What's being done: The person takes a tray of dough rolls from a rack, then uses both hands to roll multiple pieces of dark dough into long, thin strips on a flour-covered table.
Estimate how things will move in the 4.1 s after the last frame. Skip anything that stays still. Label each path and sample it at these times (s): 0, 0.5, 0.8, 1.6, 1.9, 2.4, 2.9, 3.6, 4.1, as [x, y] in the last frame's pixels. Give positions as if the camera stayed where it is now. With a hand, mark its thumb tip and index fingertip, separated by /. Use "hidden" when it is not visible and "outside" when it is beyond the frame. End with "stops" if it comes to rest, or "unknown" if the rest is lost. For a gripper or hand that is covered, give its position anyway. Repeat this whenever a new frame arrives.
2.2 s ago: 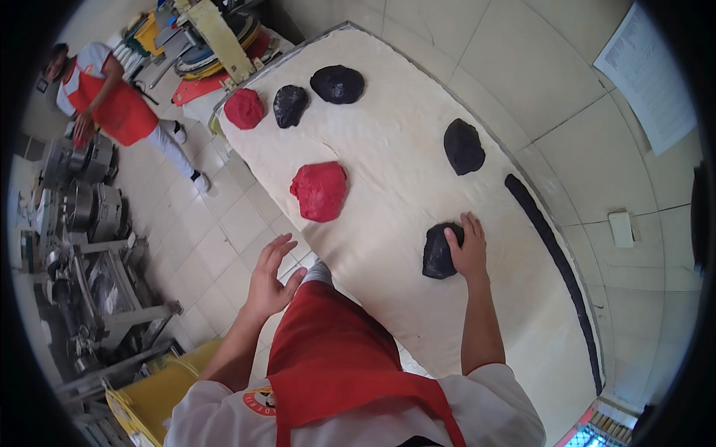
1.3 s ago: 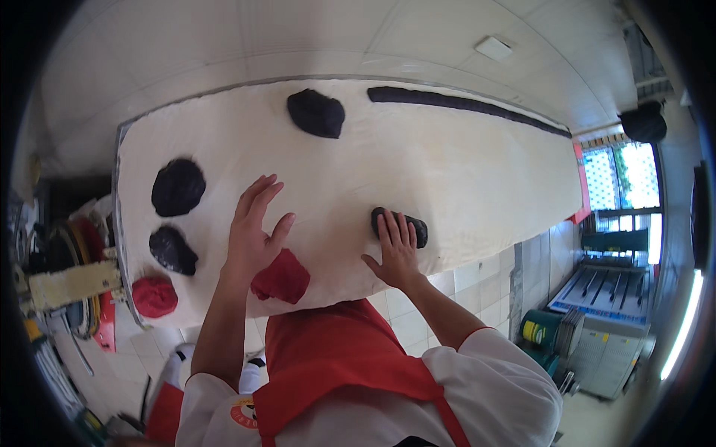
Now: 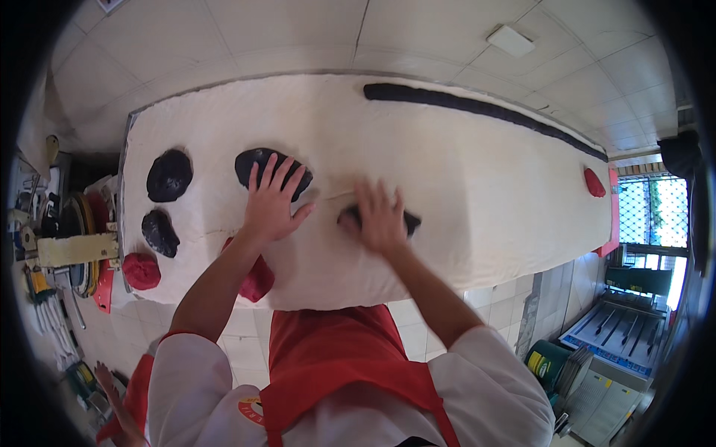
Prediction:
dark dough piece: [380, 221] [382, 249] [381, 242] [281, 142] [272, 124] [271, 121] [274, 102] [271, 94] [293, 90]
dark dough lump: [273, 173] [280, 176] [282, 177] [256, 227] stops
left hand: [311, 197]/[299, 161] [298, 194]/[291, 149] [293, 212]/[302, 167] [270, 161]/[270, 126] [262, 142]/[263, 111] [262, 145]/[261, 112] [272, 97]/[263, 77] [257, 88]/[251, 71] [285, 105]/[277, 80]
right hand: [345, 219]/[365, 181] [359, 277]/[373, 241] [362, 260]/[371, 227] [297, 168]/[299, 128] [266, 138]/[269, 111] [293, 144]/[292, 114] [297, 94]/[302, 78] [301, 93]/[309, 75] [331, 99]/[335, 79]

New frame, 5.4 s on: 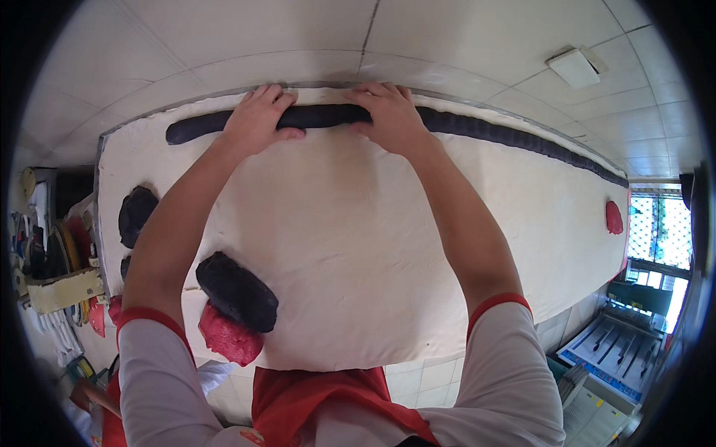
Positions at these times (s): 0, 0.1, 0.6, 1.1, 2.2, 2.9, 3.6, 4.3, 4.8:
dark dough piece: [304, 116] [302, 115] [276, 111] [238, 114] [215, 120] [227, 117] stops
large dark dough piece: [136, 216] [136, 216] [136, 216] [136, 216] [136, 216] [136, 216] [123, 236] [153, 232] [164, 191]
left hand: [305, 132]/[296, 100] [294, 133]/[284, 103] [263, 134]/[253, 102] [218, 140]/[211, 109] [173, 144]/[171, 119] [112, 213]/[105, 190] [91, 255]/[110, 231] [86, 261]/[90, 237] [94, 262]/[89, 238]
right hand: [358, 129]/[353, 97] [355, 130]/[351, 99] [297, 147]/[322, 99] [243, 158]/[266, 102] [171, 159]/[184, 119] [159, 183]/[153, 142] [112, 216]/[126, 201] [153, 262]/[139, 226] [138, 212]/[150, 164]

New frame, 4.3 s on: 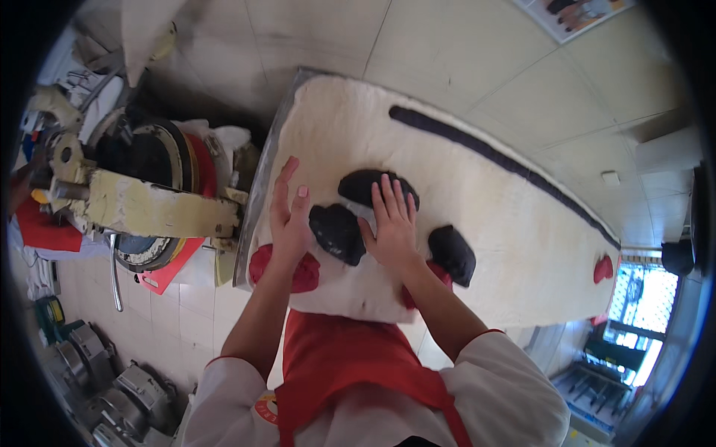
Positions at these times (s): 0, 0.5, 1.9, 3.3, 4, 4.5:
large dark dough piece: [378, 190] [383, 159] [492, 197] stops
glossy dark dough piece: [337, 232] [337, 232] [359, 207] [348, 198] [338, 197] [345, 171]
left hand: [299, 184]/[292, 160] [302, 191]/[293, 160] [342, 233]/[350, 191] [296, 232]/[285, 202] [315, 216]/[317, 177] [337, 185]/[339, 155]
right hand: [360, 217]/[378, 178] [351, 165]/[378, 129] [366, 213]/[360, 185] [324, 206]/[339, 172] [332, 221]/[331, 183] [349, 192]/[353, 161]

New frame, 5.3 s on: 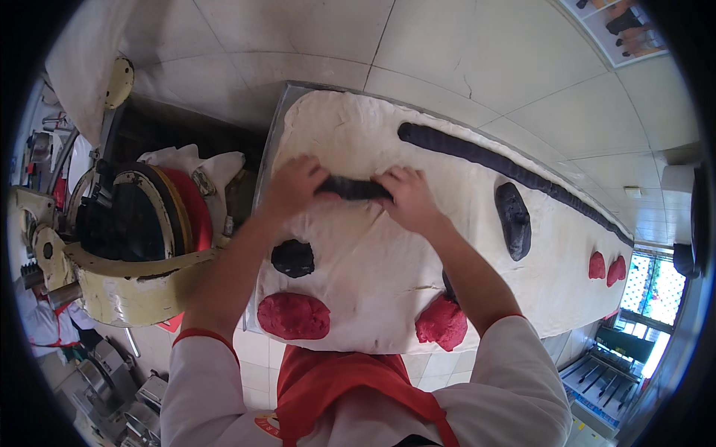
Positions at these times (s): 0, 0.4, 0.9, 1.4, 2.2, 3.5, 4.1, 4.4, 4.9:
large dark dough piece: [514, 220] [514, 220] [514, 220] [514, 220] [514, 220] [514, 220] [510, 222] [397, 197] [388, 207]
glossy dark dough piece: [352, 188] [350, 120] [348, 122] [341, 119] [342, 119] stops
small dark dough scrap: [293, 258] [293, 258] [293, 258] [293, 258] [293, 258] [296, 225] [318, 186] [319, 184] [306, 179]
left hand: [334, 200]/[324, 173] [356, 139]/[356, 109] [388, 148]/[390, 119] [329, 135]/[330, 106] [286, 127]/[286, 103] [293, 207]/[288, 200] [325, 211]/[331, 161] [326, 210]/[330, 161] [359, 219]/[366, 179]
right hand: [378, 198]/[374, 177] [393, 143]/[399, 119] [401, 144]/[406, 125] [368, 154]/[389, 111] [301, 155]/[319, 111] [377, 229]/[401, 194] [502, 213]/[503, 195] [373, 217]/[378, 175] [400, 230]/[411, 188]

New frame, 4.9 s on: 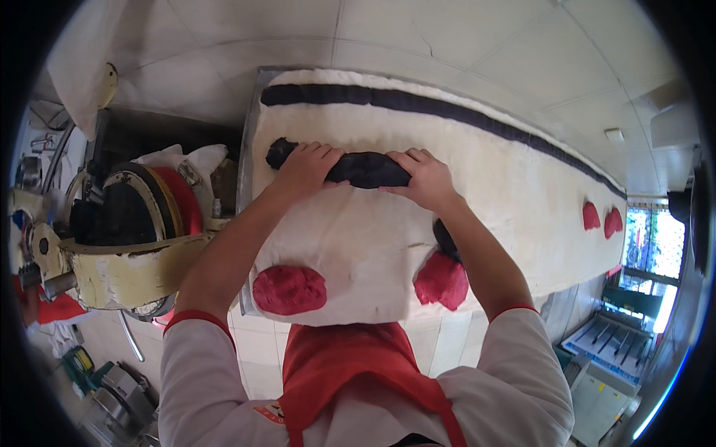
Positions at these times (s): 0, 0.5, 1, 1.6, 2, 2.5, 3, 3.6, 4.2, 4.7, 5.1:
large dark dough piece: [367, 170] [374, 122] [376, 171] [360, 166] [364, 159] [388, 159] [407, 130] [435, 138] [446, 159] [419, 173] [405, 137]
small dark dough scrap: [284, 154] [278, 143] [281, 151] [276, 171] [269, 159] stops
left hand: [341, 186]/[342, 147] [355, 106]/[338, 73] [327, 158]/[327, 125] [302, 177]/[293, 144] [311, 162]/[300, 128] [366, 179]/[360, 143] [414, 120]/[408, 86] [459, 121]/[451, 91] [487, 148]/[482, 119] [409, 180]/[407, 147] [385, 116]/[369, 83]
right hand: [382, 191]/[387, 150] [384, 104]/[404, 76] [331, 181]/[340, 147] [312, 195]/[312, 160] [323, 178]/[328, 143] [418, 181]/[420, 148] [452, 117]/[466, 96] [488, 122]/[500, 107] [497, 150]/[509, 133] [457, 203]/[467, 172] [409, 129]/[418, 102]

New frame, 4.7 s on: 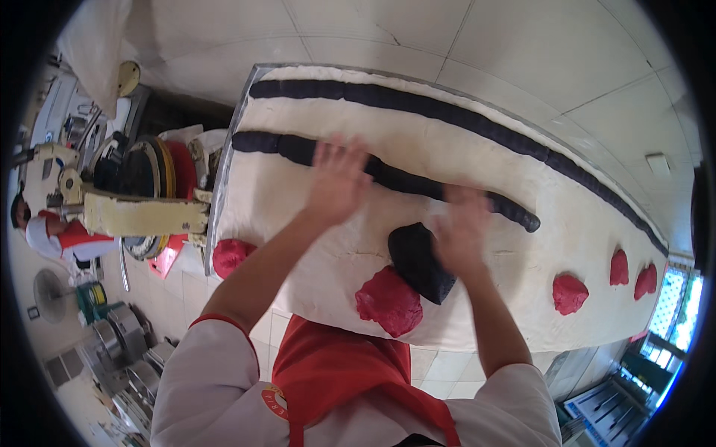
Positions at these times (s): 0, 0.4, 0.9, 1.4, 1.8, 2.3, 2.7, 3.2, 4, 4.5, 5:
large dark dough piece: [386, 174] [382, 134] [377, 139] [362, 161] [359, 162] [357, 156] [344, 154] [346, 152] [363, 161] [373, 165] [394, 171]
left hand: [378, 180]/[379, 145] [365, 112]/[350, 78] [331, 113]/[321, 77] [292, 141]/[293, 113] [298, 168]/[300, 138] [290, 158]/[293, 130] [247, 164]/[252, 135] [246, 161]/[249, 132] [297, 194]/[296, 147] unknown
right hand: [436, 216]/[453, 182] [390, 126]/[404, 98] [346, 122]/[368, 94] [299, 167]/[308, 136] [316, 172]/[320, 141] [300, 167]/[302, 135] [273, 163]/[271, 141] [273, 160]/[272, 141] [324, 170]/[326, 147] [361, 177]/[368, 157] [400, 186]/[410, 161]

